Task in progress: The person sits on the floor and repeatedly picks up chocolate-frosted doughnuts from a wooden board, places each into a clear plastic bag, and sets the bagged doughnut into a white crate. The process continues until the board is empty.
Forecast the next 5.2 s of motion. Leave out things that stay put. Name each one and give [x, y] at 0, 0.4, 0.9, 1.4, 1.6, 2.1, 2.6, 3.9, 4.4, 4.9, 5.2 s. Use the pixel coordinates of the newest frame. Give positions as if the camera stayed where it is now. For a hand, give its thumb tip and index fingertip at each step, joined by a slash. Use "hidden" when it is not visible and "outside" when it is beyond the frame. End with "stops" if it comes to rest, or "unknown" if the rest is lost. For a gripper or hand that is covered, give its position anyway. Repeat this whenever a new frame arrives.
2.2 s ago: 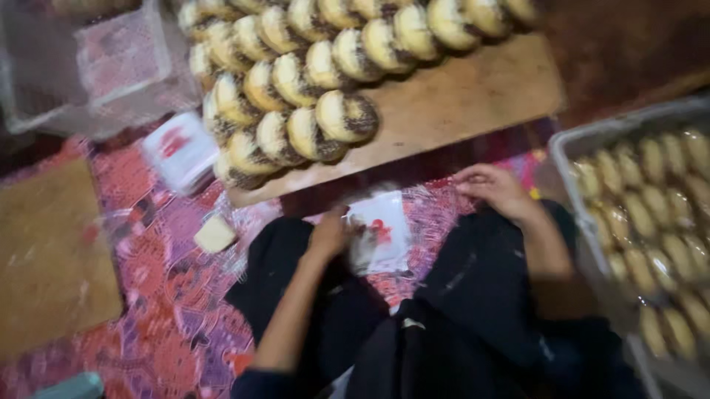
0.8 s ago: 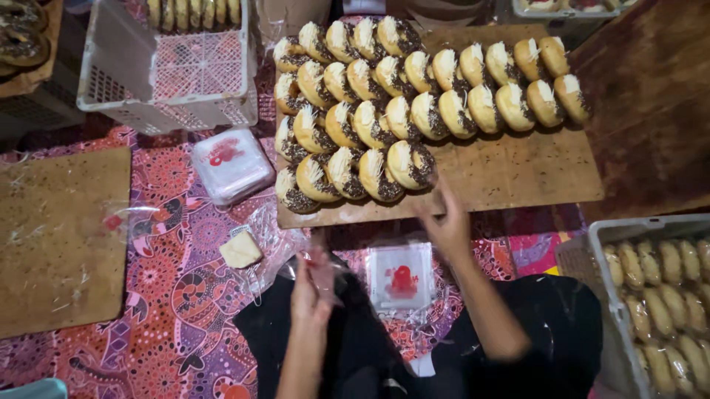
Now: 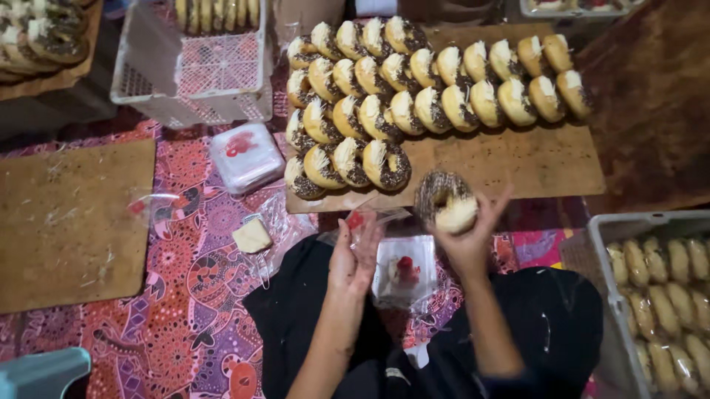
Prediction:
chocolate and cheese doughnut: [446, 203] [455, 263] [450, 262] [475, 348] [443, 366] [362, 300] [321, 295] [472, 226] stops
chocolate and cheese doughnut: [386, 165] [386, 165] [386, 165] [386, 165] [386, 165] [386, 165] [386, 165] [386, 165] [450, 173] [423, 267] [458, 271]
clear plastic bag with red logo: [364, 228] [438, 250] [450, 263] [476, 350] [451, 366] [360, 303] [320, 295] [472, 226] stops
clear plastic bag with red logo: [404, 270] [404, 270] [404, 270] [404, 270] [404, 270] [404, 270] [404, 270] [322, 256] [304, 263] [388, 251] [407, 261]
left hand: [341, 220]/[366, 210] [417, 242]/[428, 236] [434, 266]/[441, 248] [449, 325]/[457, 319] [428, 351]/[440, 344] [330, 279]/[340, 274] [308, 312]/[309, 305] [314, 239]/[333, 230] [285, 256]/[306, 249] [351, 233]/[373, 226] [397, 245]/[393, 229]
right hand: [425, 224]/[494, 189] [438, 288]/[524, 232] [481, 282]/[498, 263] [494, 313]/[494, 302] [512, 306]/[514, 256] [391, 255]/[376, 259] [359, 287]/[363, 279] [380, 230]/[404, 194] [440, 205]/[498, 169] [423, 294]/[476, 234] [446, 303]/[537, 259]

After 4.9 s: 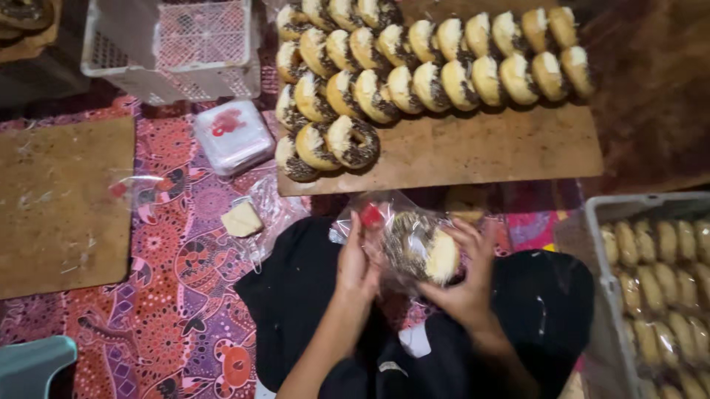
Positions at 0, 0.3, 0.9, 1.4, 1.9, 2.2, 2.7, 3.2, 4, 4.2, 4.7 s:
chocolate and cheese doughnut: [425, 248] [459, 252] [431, 247] [462, 354] [414, 360] [357, 287] [354, 283] [479, 209] stops
chocolate and cheese doughnut: [353, 142] [353, 142] [353, 142] [353, 142] [353, 142] [353, 142] [353, 142] [353, 142] [353, 142] [368, 145] [425, 169]
clear plastic bag with red logo: [388, 233] [406, 241] [430, 245] [461, 353] [416, 363] [359, 290] [354, 283] [479, 209] stops
clear plastic bag with red logo: [402, 252] [402, 252] [402, 252] [402, 252] [402, 252] [402, 252] [402, 252] [404, 256] [299, 240] [303, 255] [347, 229]
left hand: [351, 215]/[373, 207] [399, 227]/[394, 211] [428, 248]/[437, 243] [441, 317]/[446, 311] [403, 341]/[438, 330] [323, 277]/[331, 273] [333, 293]/[330, 282] [386, 259]/[380, 224] [284, 228]/[301, 222] [274, 236]/[288, 228] [314, 233]/[333, 219]
right hand: [423, 276]/[480, 216] [446, 284]/[541, 241] [467, 277]/[499, 249] [470, 313]/[468, 298] [427, 363]/[412, 339] [385, 258]/[375, 258] [382, 273]/[380, 263] [414, 229]/[419, 219] [352, 208]/[375, 170] [360, 174]/[398, 117] [399, 188]/[475, 175]

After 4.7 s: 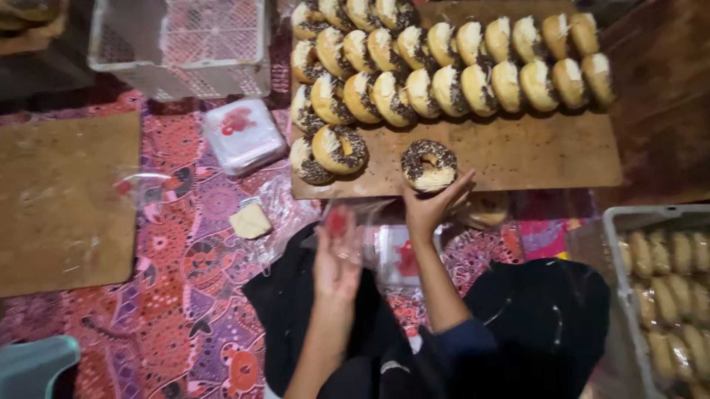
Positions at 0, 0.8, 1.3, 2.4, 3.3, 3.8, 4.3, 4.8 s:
chocolate and cheese doughnut: [429, 166] [422, 232] [467, 313] [328, 270] [491, 210] stops
chocolate and cheese doughnut: [339, 149] [339, 149] [339, 149] [339, 149] [339, 149] [339, 149] [332, 138] [426, 164]
clear plastic bag with red logo: [349, 227] [421, 231] [472, 315] [327, 270] [491, 210] stops
clear plastic bag with red logo: [404, 256] [404, 256] [404, 256] [404, 256] [407, 258] [404, 248] [288, 246] [329, 226]
left hand: [316, 232]/[335, 217] [413, 235]/[426, 227] [446, 275]/[454, 274] [310, 297]/[306, 292] [389, 262]/[379, 224] [389, 240]/[361, 208] [255, 236]/[270, 223] [303, 226]/[320, 213]
right hand: [402, 185]/[481, 173] [447, 269]/[518, 216] [488, 291]/[480, 273] [364, 271]/[364, 268] [416, 230]/[416, 216] [393, 251]/[387, 244] [322, 160]/[369, 108] [406, 193]/[474, 153]

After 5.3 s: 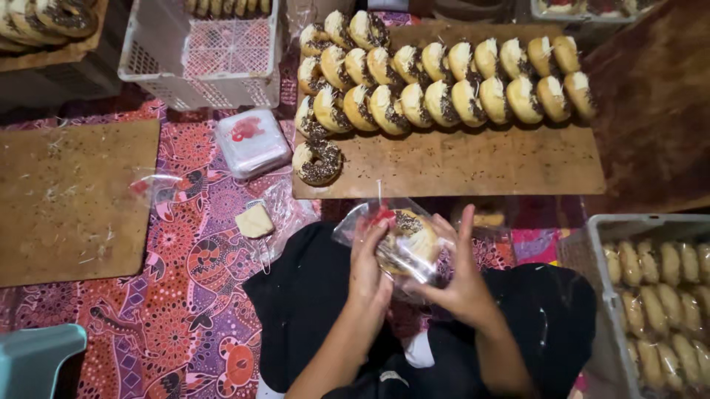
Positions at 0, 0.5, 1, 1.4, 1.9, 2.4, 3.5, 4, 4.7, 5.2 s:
chocolate and cheese doughnut: hidden hidden hidden hidden hidden hidden [494, 212] [514, 243] [549, 299] [574, 316]
chocolate and cheese doughnut: hidden hidden hidden hidden hidden hidden [475, 240] [441, 255] [522, 283] [556, 300]
chocolate and cheese doughnut: [407, 243] [440, 272] [434, 331] [403, 347] [330, 294] [473, 215] [636, 257] [629, 249] stops
clear plastic bag with red logo: hidden hidden hidden hidden hidden hidden [494, 212] [515, 245] [553, 304] [577, 321]
clear plastic bag with red logo: hidden hidden hidden hidden hidden hidden [475, 240] [441, 257] [521, 285] [555, 302]
clear plastic bag with red logo: [390, 236] [439, 267] [440, 329] [405, 352] [329, 294] [474, 215] [637, 257] [629, 249] stops
left hand: [379, 225]/[373, 213] [430, 264]/[406, 225] [424, 328]/[434, 321] [386, 308]/[411, 294] [304, 308]/[305, 307] [446, 222]/[441, 219] [481, 267]/[469, 218] [442, 240]/[440, 240] [520, 276]/[534, 290] [557, 288]/[557, 279]
right hand: [403, 275]/[470, 203] [467, 256]/[464, 244] [513, 279]/[520, 266] [408, 349]/[401, 328] [357, 286]/[357, 288] [483, 214]/[488, 206] [667, 248]/[658, 240] [478, 229]/[480, 209] [586, 306]/[596, 264] [617, 314]/[607, 295]

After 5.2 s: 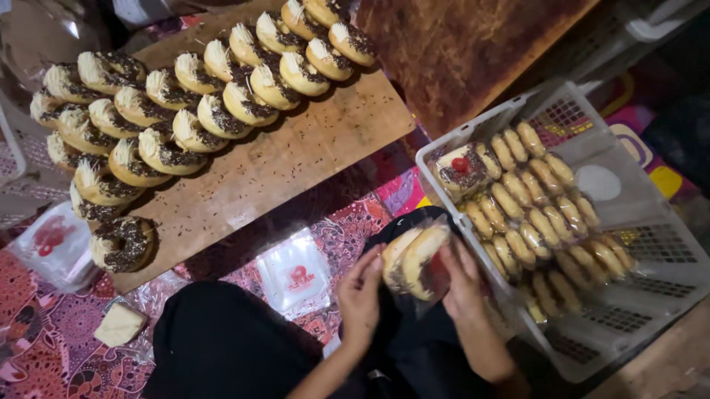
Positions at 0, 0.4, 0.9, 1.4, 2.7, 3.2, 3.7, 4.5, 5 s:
chocolate and cheese doughnut: [425, 263] [489, 208] stops
chocolate and cheese doughnut: [123, 244] [123, 244] [123, 244] [123, 244] [214, 285] [254, 276] [330, 380] [217, 362] [241, 332]
clear plastic bag with red logo: [428, 266] [489, 208] stops
clear plastic bag with red logo: [294, 274] [294, 274] [293, 273] [257, 297] [196, 301] [254, 275] [334, 376] [221, 363] [242, 333]
left hand: [379, 261]/[384, 248] [364, 297]/[365, 285] [277, 293]/[261, 263] [214, 307]/[199, 299] [140, 318]/[155, 291] [218, 295]/[229, 278] [276, 372]/[284, 351] outside/[138, 390] [202, 376]/[201, 362]
right hand: [448, 246]/[441, 229] [504, 196]/[501, 194] [276, 279]/[267, 263] [235, 332]/[219, 301] [209, 344]/[194, 261] [254, 324]/[252, 281] [289, 370]/[274, 354] [198, 324]/[192, 334] [246, 317]/[247, 300]

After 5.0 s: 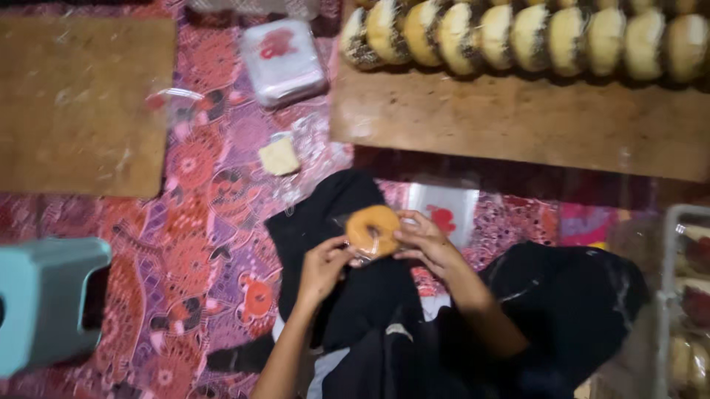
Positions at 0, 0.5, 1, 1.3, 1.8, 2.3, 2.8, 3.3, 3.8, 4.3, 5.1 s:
chocolate and cheese doughnut: [374, 232] [512, 191] [512, 191] [512, 191] [512, 191] [512, 191] [512, 191] [512, 191] [512, 191] [512, 191] hidden
chocolate and cheese doughnut: [688, 47] [688, 47] [688, 47] [698, 31] [629, 138] [591, 179] [486, 231] [499, 280] [464, 353] [410, 279] [456, 203]
clear plastic bag with red logo: [374, 233] [512, 191] [512, 191] [512, 191] [512, 191] [512, 191] [512, 191] [512, 191] [512, 191] [512, 191] hidden
clear plastic bag with red logo: [442, 216] [435, 220] [440, 211] [380, 199] [381, 213] [448, 187] [491, 229] [511, 288] [484, 368] [413, 287] [460, 205]
left hand: [355, 247]/[352, 235] [415, 233]/[413, 187] [415, 187]/[405, 175] [363, 179]/[386, 177] [363, 192]/[382, 192] [412, 168]/[437, 163] [478, 219]/[476, 205] [490, 270]/[497, 257] [482, 356]/[495, 348] [381, 246]/[396, 244] [391, 252]/[378, 221]
right hand: [407, 227]/[410, 213] [443, 202]/[447, 196] [443, 238]/[448, 215] [701, 40]/outside [630, 146]/outside [585, 203]/outside [500, 271]/[618, 224] [557, 271]/[551, 256] [559, 310]/[574, 262] [446, 241]/[425, 236] [469, 211]/[479, 203]

